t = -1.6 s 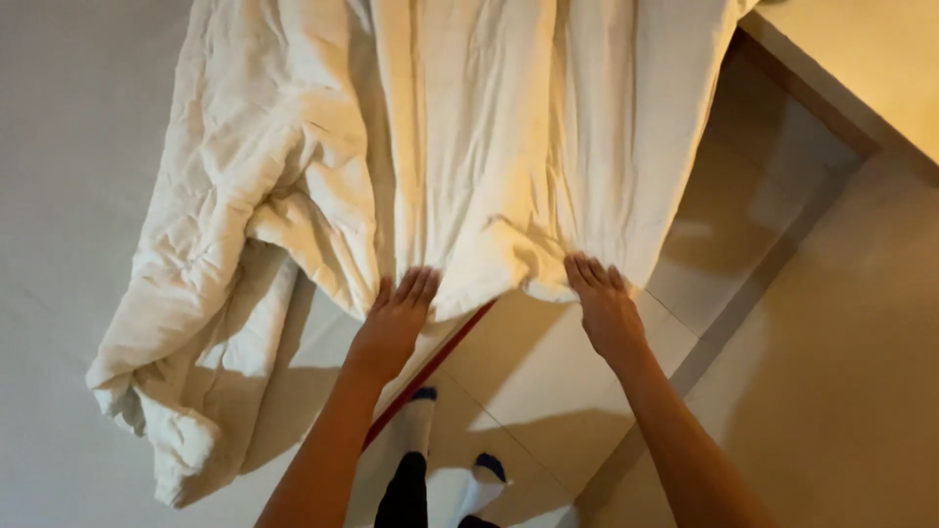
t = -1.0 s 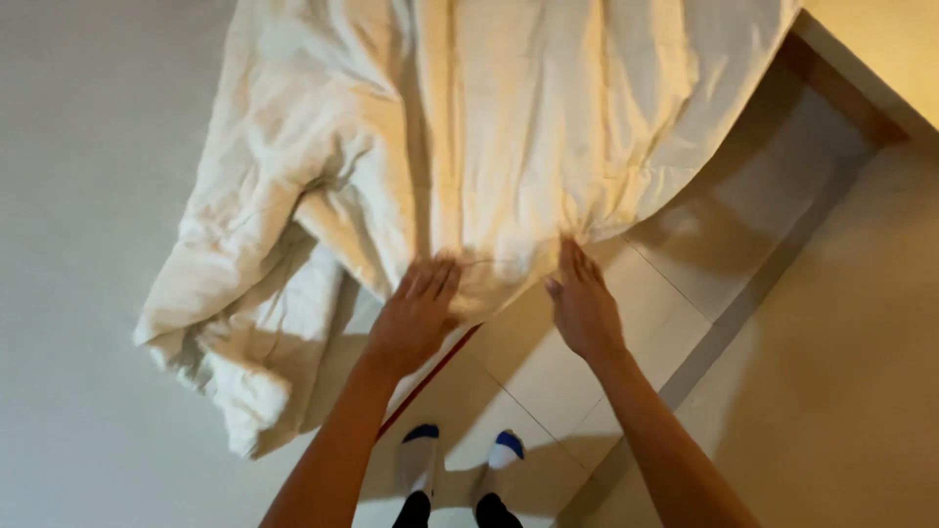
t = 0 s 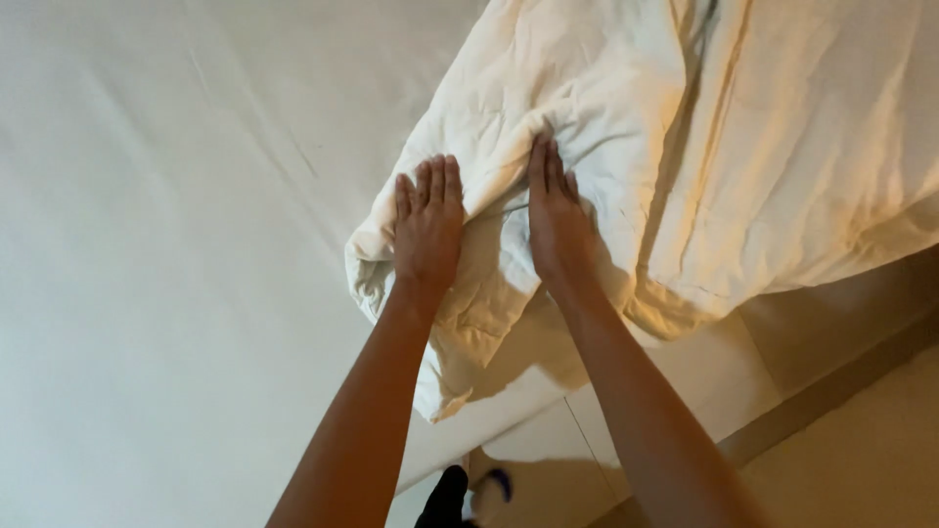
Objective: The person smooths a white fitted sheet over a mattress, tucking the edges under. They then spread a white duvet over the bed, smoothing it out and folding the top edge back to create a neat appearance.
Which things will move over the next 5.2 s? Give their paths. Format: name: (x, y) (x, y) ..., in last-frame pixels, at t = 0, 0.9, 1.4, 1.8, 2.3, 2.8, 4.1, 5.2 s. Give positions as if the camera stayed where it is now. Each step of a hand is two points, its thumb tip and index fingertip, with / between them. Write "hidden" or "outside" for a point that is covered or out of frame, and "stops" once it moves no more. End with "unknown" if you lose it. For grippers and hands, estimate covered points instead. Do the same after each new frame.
white duvet: (675, 147) outside outside stops
left hand: (449, 205)/(444, 156) (425, 408)/(475, 346) outside outside outside outside outside outside
right hand: (548, 211)/(543, 138) (621, 518)/(607, 444) outside outside outside unknown

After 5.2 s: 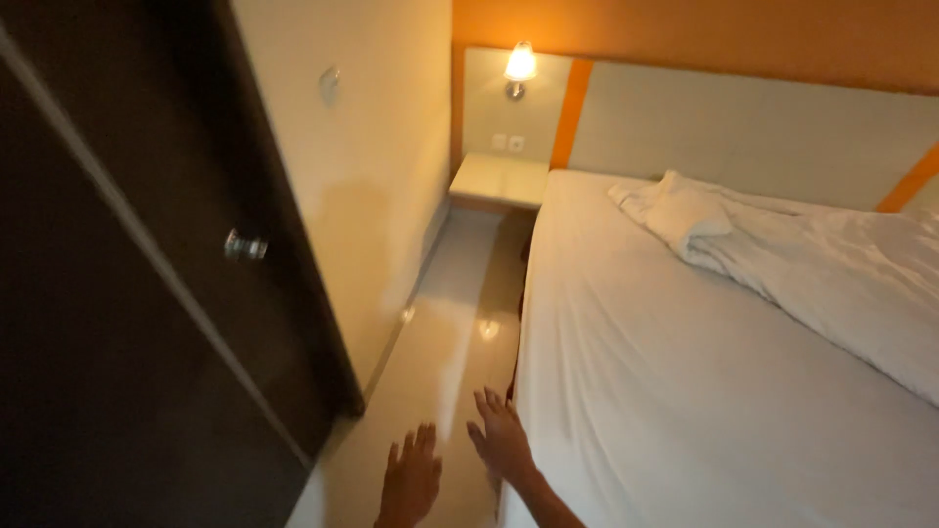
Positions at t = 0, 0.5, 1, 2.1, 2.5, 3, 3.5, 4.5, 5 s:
white duvet: (829, 257) (829, 257) (829, 257) (829, 257) (829, 257) (724, 284) (698, 273) (652, 237) (634, 222)
left hand: (437, 458)/(428, 422) (447, 332)/(447, 308) (468, 263)/(476, 247) (540, 206)/(552, 196) (567, 219)/(580, 211) (602, 260)/(617, 251) (598, 265)/(613, 258) (559, 269)/(572, 262) (591, 227)/(605, 218)
right hand: (470, 423)/(480, 389) (476, 319)/(491, 297) (501, 279)/(521, 268) (555, 203)/(575, 199) (576, 218)/(596, 216) (604, 273)/(622, 260) (596, 268)/(620, 260) (560, 276)/(579, 267) (575, 228)/(605, 223)

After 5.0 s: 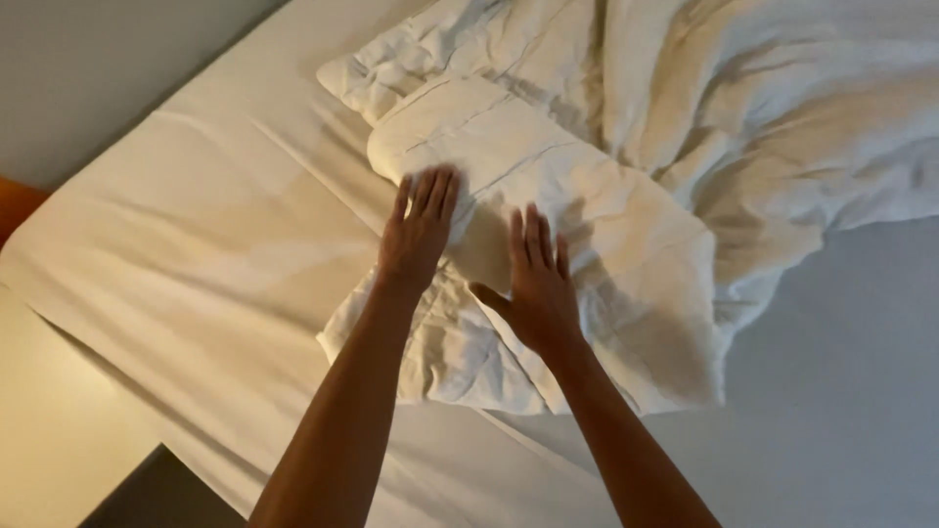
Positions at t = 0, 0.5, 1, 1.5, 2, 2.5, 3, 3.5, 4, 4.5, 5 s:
white duvet: (631, 169) (622, 194) (665, 162) (621, 250) (575, 341) (677, 469) (713, 503) (678, 454) (685, 450) (668, 461) (650, 518)
left hand: (441, 218)/(454, 173) (476, 193)/(479, 148) (490, 274)/(482, 237) (498, 456)/(477, 419) outside/(506, 518) outside outside outside/(613, 510) outside/(607, 494) outside/(633, 525) outside
right hand: (471, 285)/(521, 211) (473, 237)/(510, 179) (515, 310)/(510, 255) (539, 502)/(511, 447) outside outside outside outside/(665, 496) outside/(647, 520) outside outside

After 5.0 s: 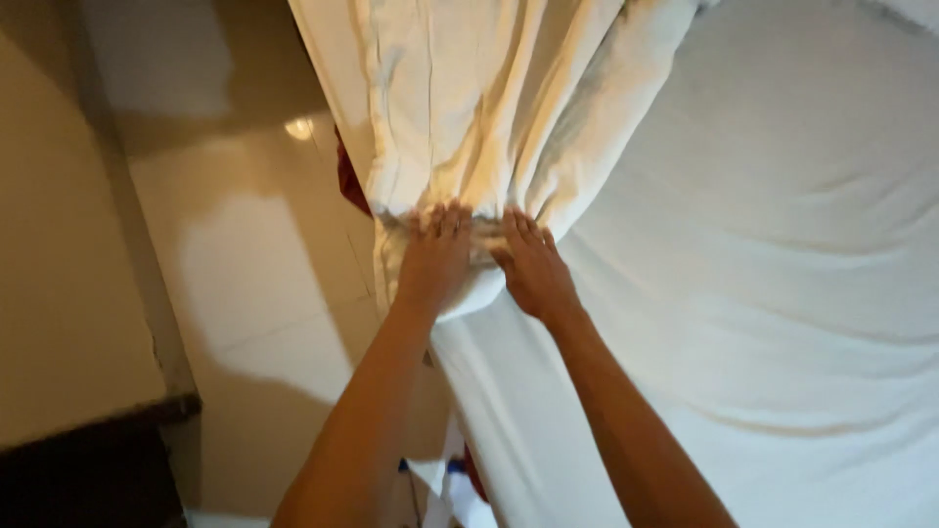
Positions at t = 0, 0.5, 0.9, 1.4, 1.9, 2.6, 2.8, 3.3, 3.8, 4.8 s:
white duvet: (514, 103) (698, 15) (698, 15) (698, 15) (698, 15) (698, 15) (698, 15) (698, 15) (598, 64) outside
left hand: (476, 256)/(471, 213) (483, 243)/(468, 191) (441, 211)/(436, 153) (404, 94)/(404, 31) outside outside outside (471, 4)/outside (501, 40)/(522, 22) outside
right hand: (500, 258)/(513, 221) (506, 259)/(537, 221) (469, 190)/(510, 151) (441, 92)/(491, 62) outside outside outside (477, 10)/outside (500, 57)/(533, 32) outside

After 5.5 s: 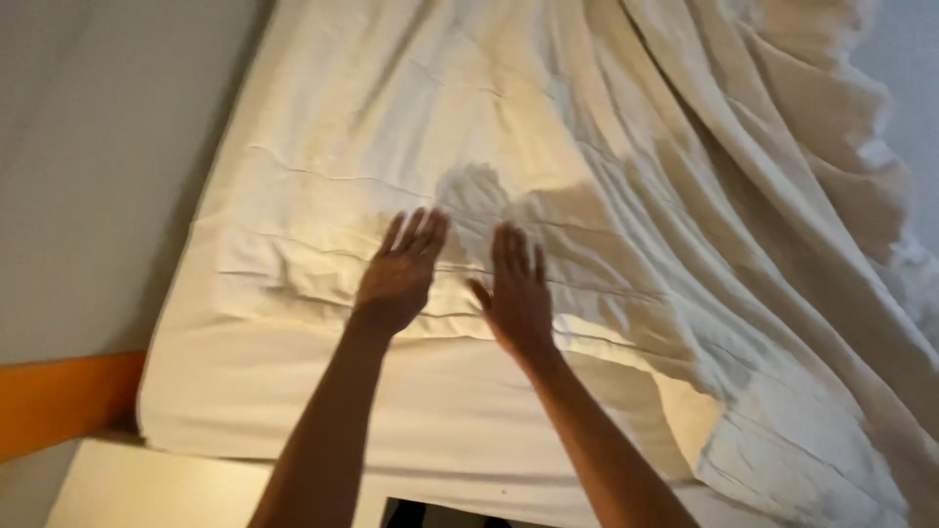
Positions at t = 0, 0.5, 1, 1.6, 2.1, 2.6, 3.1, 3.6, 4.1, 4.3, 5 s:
white duvet: (602, 176) (602, 176) (673, 191) (659, 180) (631, 155) (616, 154) (579, 218) (544, 177) (524, 154) (521, 169) (497, 206)
left hand: (423, 264)/(443, 216) (593, 210)/(633, 158) (581, 234)/(597, 209) (515, 241)/(513, 200) (536, 239)/(537, 179) (499, 258)/(518, 220) (448, 420)/(456, 372) (376, 310)/(383, 260) (323, 204)/(327, 152) (309, 229)/(306, 183) (229, 436)/(227, 385)
right hand: (465, 280)/(501, 227) (602, 227)/(639, 183) (595, 257)/(605, 215) (548, 295)/(552, 256) (538, 253)/(577, 190) (541, 264)/(539, 223) (478, 417)/(469, 377) (423, 316)/(451, 264) (346, 241)/(362, 173) (353, 251)/(344, 195) (270, 429)/(263, 389)

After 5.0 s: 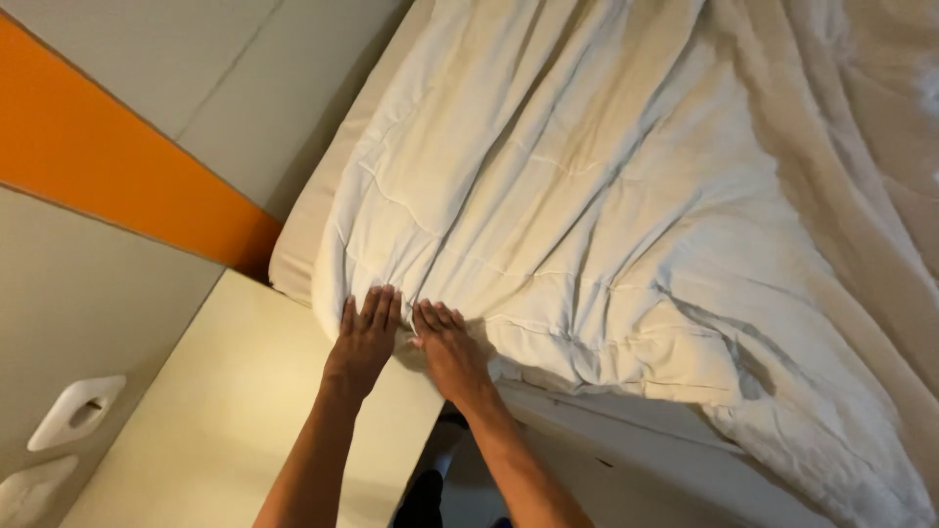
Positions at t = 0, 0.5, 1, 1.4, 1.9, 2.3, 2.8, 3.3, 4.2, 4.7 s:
white duvet: (646, 205) (713, 74) (713, 74) (713, 74) (713, 74) (713, 74) (713, 74) (720, 129) (715, 224) (801, 258)
left hand: (381, 337)/(393, 295) (532, 321)/(531, 272) (714, 335)/(745, 282) (847, 358)/(891, 306) outside outside (924, 412)/(920, 366) (858, 462)/(835, 440) outside outside
right hand: (414, 340)/(416, 307) (550, 326)/(572, 290) (784, 365)/(836, 323) outside outside outside outside (924, 507)/(892, 455) outside outside

